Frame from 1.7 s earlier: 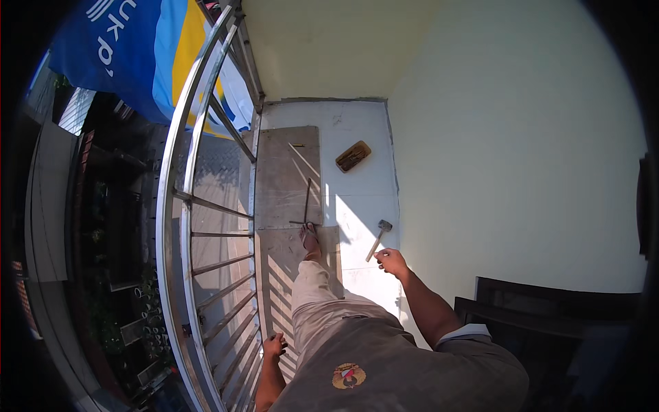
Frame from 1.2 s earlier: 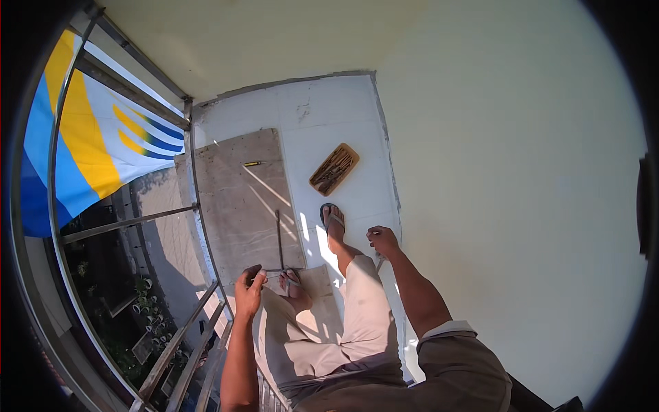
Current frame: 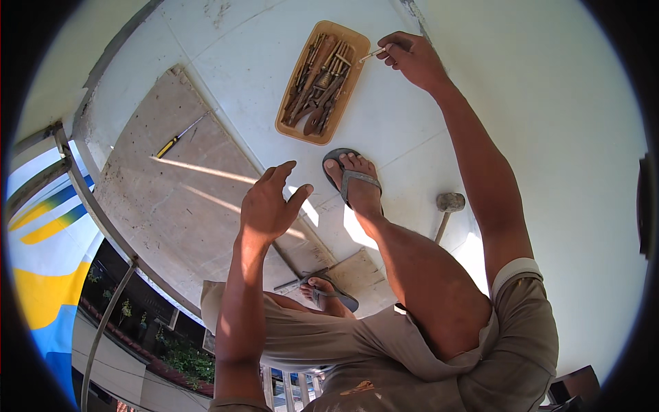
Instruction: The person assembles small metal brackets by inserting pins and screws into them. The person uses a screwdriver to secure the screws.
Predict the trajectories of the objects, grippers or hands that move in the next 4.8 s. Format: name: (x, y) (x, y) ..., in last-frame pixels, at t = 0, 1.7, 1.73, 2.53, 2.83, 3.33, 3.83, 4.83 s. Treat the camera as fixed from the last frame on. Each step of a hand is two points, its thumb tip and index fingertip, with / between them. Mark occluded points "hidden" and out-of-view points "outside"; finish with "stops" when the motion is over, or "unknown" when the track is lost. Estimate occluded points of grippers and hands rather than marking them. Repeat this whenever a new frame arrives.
brass bolt: (374, 53) (372, 96) (372, 96) (311, 168) (305, 168) (284, 166) (280, 164) (299, 164)
left hand: (308, 189)/(290, 164) (299, 200)/(283, 176) (301, 201)/(284, 176) (301, 161)/(299, 150) (284, 162)/(285, 152) (268, 151)/(268, 145) (263, 147)/(263, 142) (294, 157)/(281, 146)
right hand: (388, 47)/(380, 43) (361, 57)/(369, 56) (367, 67)/(376, 68) (327, 175)/(331, 167) (320, 172)/(324, 169) (296, 171)/(299, 185) (289, 176)/(301, 182) (335, 124)/(329, 123)

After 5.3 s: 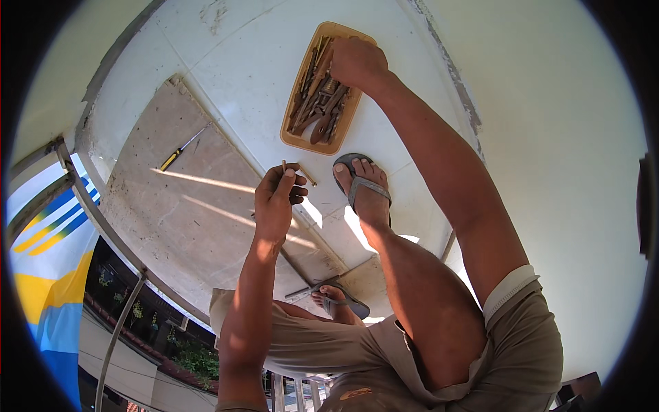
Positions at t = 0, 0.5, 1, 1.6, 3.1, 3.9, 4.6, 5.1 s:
orange plastic tool tray: (328, 88) (328, 88) (328, 88) (328, 88) (330, 99) (334, 105) stops
brass bolt: hidden hidden (320, 164) (305, 152) (379, 134) stops
brass bolt: hidden hidden hidden hidden hidden (352, 72) (401, 135) (387, 162)
short thin metal pin: (284, 167) (285, 168) (295, 157) (290, 151) hidden (279, 169) stops
left hand: (290, 170)/(298, 167) (290, 171)/(296, 169) (299, 160)/(310, 165) (300, 162)/(304, 146) unknown
right hand: (341, 70)/(343, 62) (331, 80)/(343, 60) (337, 158)/(330, 157) (333, 144)/(329, 148) (370, 87)/(361, 83) (359, 75)/(356, 71) (402, 132)/(403, 131) (362, 80)/(361, 79)

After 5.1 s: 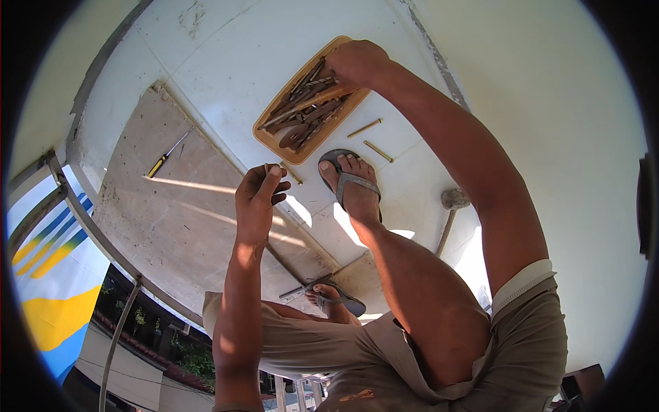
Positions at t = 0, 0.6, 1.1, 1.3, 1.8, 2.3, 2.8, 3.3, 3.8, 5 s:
short thin metal pin: (266, 169) (262, 171) (262, 171) (262, 171) (267, 172) (262, 175) (267, 179) (260, 181) (268, 176) (267, 181)
right hand: (344, 74)/(344, 73) (348, 74)/(342, 69) (340, 81)/(339, 77) (342, 83)/(338, 79) (338, 85)/(327, 69) (353, 93)/(351, 85) (353, 102)/(342, 81) (356, 79)/(354, 78) (367, 78)/(353, 72) (338, 115)/(342, 111)

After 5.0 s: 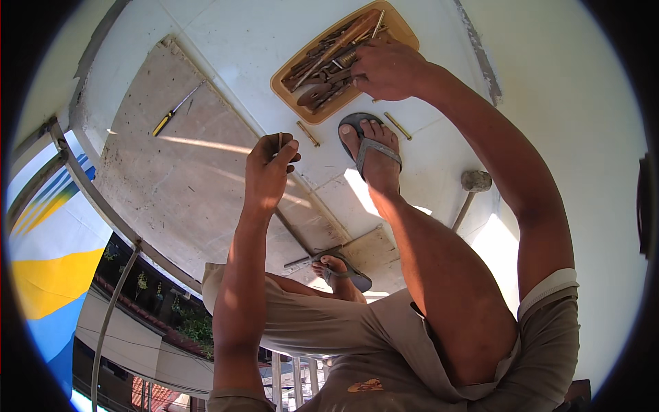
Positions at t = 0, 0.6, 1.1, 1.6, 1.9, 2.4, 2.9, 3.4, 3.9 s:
brass bolt: hidden hidden (397, 33) (426, 66) (422, 100) (448, 121) stops
right hand: (362, 77)/(367, 74) (374, 67)/(379, 64) (402, 68)/(395, 64) (433, 56)/(420, 41) (425, 87)/(415, 80) (396, 42)/(392, 37) (381, 52)/(379, 53) (384, 64)/(384, 63) (370, 81)/(368, 72)

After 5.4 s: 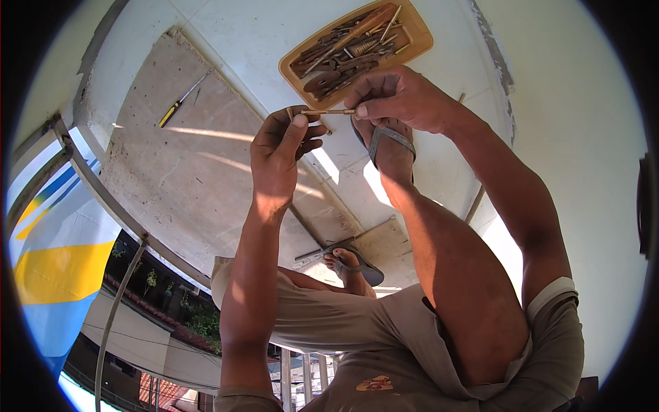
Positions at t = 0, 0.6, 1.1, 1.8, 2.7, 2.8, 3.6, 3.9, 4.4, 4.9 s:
orange plastic tool tray: (355, 54) (355, 54) (355, 54) (355, 54) (345, 57) (348, 62) (346, 63) (344, 63) (346, 66) (351, 69)
short thin metal pin: (290, 114) (288, 129) (273, 134) hidden hidden hidden hidden hidden hidden hidden
thin drill bit: (327, 111) (318, 149) (304, 136) (267, 156) stops
thin brass rod: (390, 24) (390, 24) (381, 37) (431, 49) hidden hidden hidden hidden hidden hidden
left hand: (298, 117)/(303, 110) (294, 127)/(304, 123) (288, 136)/(285, 130) (249, 147)/(244, 143) (243, 139)/(233, 135) (242, 139)/(234, 136) (249, 136)/(240, 134) stops
right hand: (360, 113)/(351, 108) (327, 138)/(316, 114) (393, 30)/(380, 16) (443, 61)/(435, 54) (394, 55)/(387, 51) (403, 70)/(398, 66) (393, 70)/(380, 52) (384, 56)/(375, 34) (381, 63)/(377, 46) (403, 89)/(387, 83)

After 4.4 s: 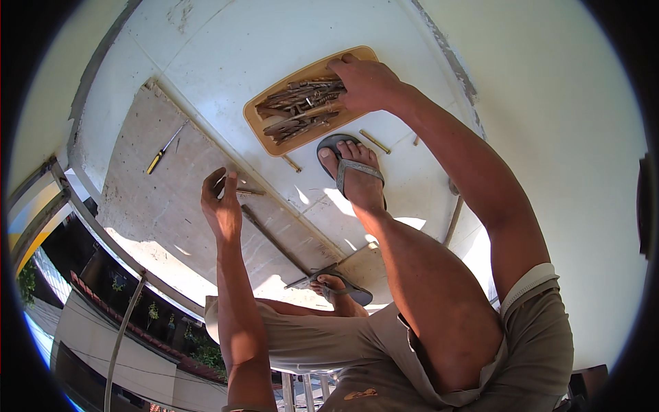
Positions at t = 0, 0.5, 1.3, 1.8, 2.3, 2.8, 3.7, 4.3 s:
right hand: (346, 92)/(341, 75) (367, 117)/(352, 112) (355, 94)/(348, 90) (349, 97)/(347, 90) (351, 94)/(342, 86) (370, 69)/(366, 62) (397, 90)/(404, 88) (360, 100)/(359, 90)

